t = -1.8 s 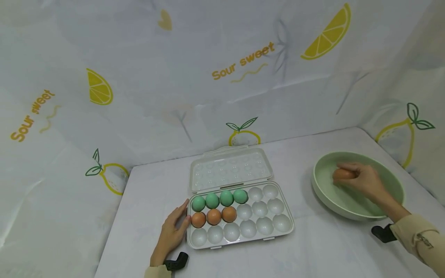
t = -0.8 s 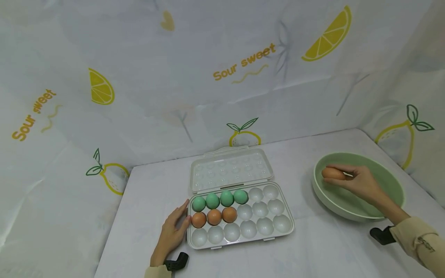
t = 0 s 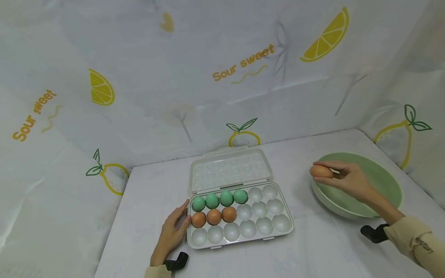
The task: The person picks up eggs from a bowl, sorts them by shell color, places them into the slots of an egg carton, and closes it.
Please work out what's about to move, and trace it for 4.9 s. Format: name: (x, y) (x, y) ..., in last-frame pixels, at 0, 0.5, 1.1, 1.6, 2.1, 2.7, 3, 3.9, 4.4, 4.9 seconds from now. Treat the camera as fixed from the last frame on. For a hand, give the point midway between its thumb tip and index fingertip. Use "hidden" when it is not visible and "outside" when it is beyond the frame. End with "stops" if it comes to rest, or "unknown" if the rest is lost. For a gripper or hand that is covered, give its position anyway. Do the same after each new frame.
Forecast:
brown egg: (321, 172) (303, 173) (286, 176) (275, 178) (264, 182) (251, 183) (247, 186) (247, 208) (245, 210) (245, 211)
right hand: (323, 172) (305, 174) (287, 176) (276, 179) (264, 183) (252, 184) (249, 188) (250, 210) (249, 212) (254, 203)

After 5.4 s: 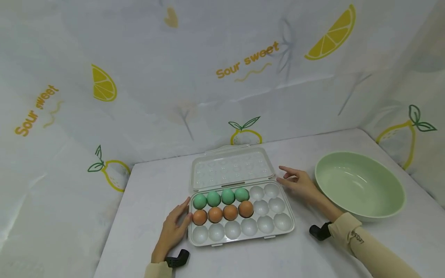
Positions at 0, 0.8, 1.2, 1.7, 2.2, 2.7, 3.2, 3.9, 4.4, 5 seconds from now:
left hand: (195, 207) (195, 193) (195, 191) (195, 195) (194, 201) (196, 229) (208, 241) (211, 246) stops
right hand: (284, 173) (280, 176) (282, 174) (286, 176) (289, 181) (290, 219) (288, 232) (280, 221) (281, 222) (281, 230)

